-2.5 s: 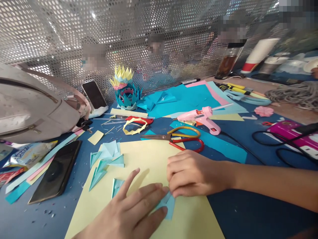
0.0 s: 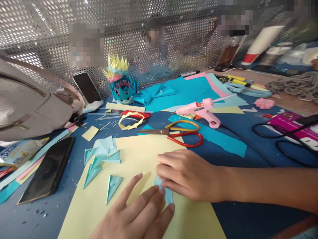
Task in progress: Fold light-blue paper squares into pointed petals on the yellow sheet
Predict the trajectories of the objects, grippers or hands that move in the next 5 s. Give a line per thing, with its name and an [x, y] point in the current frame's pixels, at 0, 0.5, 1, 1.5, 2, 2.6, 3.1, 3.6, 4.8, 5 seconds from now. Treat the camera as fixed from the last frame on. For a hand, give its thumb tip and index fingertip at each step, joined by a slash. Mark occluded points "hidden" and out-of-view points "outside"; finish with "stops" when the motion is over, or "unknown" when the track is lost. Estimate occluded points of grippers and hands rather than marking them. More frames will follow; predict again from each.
light-blue folded paper petal: [166, 191] [166, 190] [165, 186] [166, 188] [167, 189] [167, 187] [167, 188] [166, 187] stops
left hand: [162, 218]/[171, 208] [164, 222]/[174, 212] [164, 218]/[174, 210] [165, 218]/[175, 210] [166, 231]/[178, 211] [165, 219]/[176, 207] [164, 219]/[175, 208] [165, 221]/[174, 207] [163, 226]/[175, 205] [163, 224]/[175, 205]
right hand: [159, 183]/[168, 181] [160, 183]/[163, 178] [193, 220]/[175, 210] [177, 176]/[176, 179] [162, 183]/[165, 176] [161, 180]/[167, 176] [161, 179]/[168, 178] [164, 178]/[166, 179] [177, 186]/[170, 183] [176, 193]/[171, 189]

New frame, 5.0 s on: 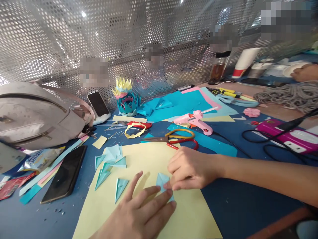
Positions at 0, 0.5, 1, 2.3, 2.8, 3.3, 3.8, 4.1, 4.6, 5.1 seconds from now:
left hand: [163, 219]/[174, 204] outside/[173, 202] [167, 213]/[173, 202] [167, 213]/[173, 202] [167, 214]/[174, 202] [168, 209]/[173, 202] [167, 206]/[173, 201] [164, 210]/[173, 202] [165, 207]/[174, 202] [164, 209]/[174, 202]
right hand: [173, 188]/[170, 189] [163, 177]/[158, 173] [161, 175]/[157, 175] [159, 170]/[155, 173] [163, 180]/[156, 177] [167, 181]/[165, 187] [170, 182]/[167, 185] [168, 177]/[166, 179] [172, 190]/[167, 182] [174, 179]/[179, 181]

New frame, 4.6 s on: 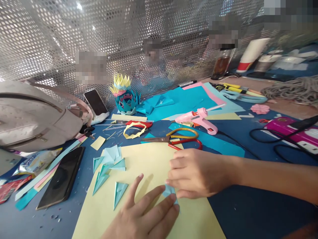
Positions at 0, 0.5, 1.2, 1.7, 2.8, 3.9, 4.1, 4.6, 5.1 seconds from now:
left hand: [168, 215]/[177, 209] [166, 218]/[177, 209] [170, 230]/[178, 209] [160, 207]/[171, 190] outside/[184, 206] outside/[183, 202] outside/[184, 205] outside/[184, 206] outside/[183, 207]
right hand: [175, 198]/[169, 187] [177, 185]/[182, 186] [168, 188]/[170, 186] [168, 195]/[169, 187] [173, 194]/[176, 189] [172, 188]/[176, 185] stops

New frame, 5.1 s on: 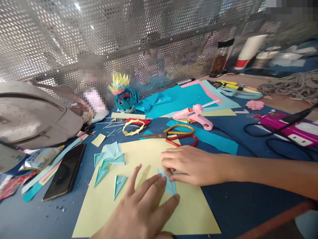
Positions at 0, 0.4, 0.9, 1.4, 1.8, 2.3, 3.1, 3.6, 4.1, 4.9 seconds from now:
left hand: outside/[178, 196] outside/[179, 196] outside/[175, 192] outside/[176, 191] outside/[176, 191] outside/[175, 189] outside/[174, 189] outside/[173, 189] outside/[171, 189] outside/[170, 190]
right hand: [170, 178]/[172, 176] [169, 178]/[172, 177] [169, 178]/[171, 177] [169, 177]/[171, 176] [169, 178]/[171, 177] [193, 199]/[175, 192] [190, 183]/[173, 176] [201, 210]/[180, 201] [181, 177]/[174, 179] [171, 177]/[180, 179]

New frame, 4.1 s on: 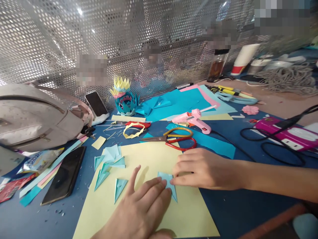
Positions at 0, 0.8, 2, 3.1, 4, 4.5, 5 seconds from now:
left hand: outside/[171, 192] outside/[170, 193] outside/[176, 194] outside/[161, 191] [153, 203]/[161, 187] [156, 203]/[160, 185] [157, 204]/[162, 186]
right hand: [181, 180]/[174, 182] [171, 180]/[179, 182] [179, 190]/[173, 188] [172, 194]/[171, 195] [170, 173]/[170, 176] stops

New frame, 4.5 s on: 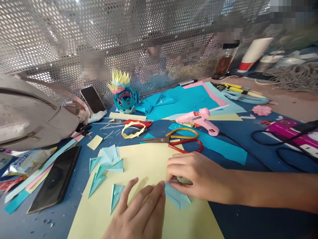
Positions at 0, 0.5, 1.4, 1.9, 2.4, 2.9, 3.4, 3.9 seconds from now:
light-blue folded paper petal: [176, 195] [177, 197] [177, 197] [176, 195] [176, 197] [172, 189] [175, 198] [175, 199]
left hand: [158, 218]/[163, 194] [159, 219]/[165, 195] outside/[165, 191] outside/[166, 194] outside/[169, 201] outside/[170, 198] outside/[167, 196] [172, 238]/[163, 194]
right hand: [171, 179]/[172, 185] [174, 179]/[174, 185] [176, 178]/[183, 187] [187, 188]/[195, 193] [171, 189]/[176, 183] [168, 183]/[168, 181] [171, 179]/[169, 183] [168, 184]/[174, 186]

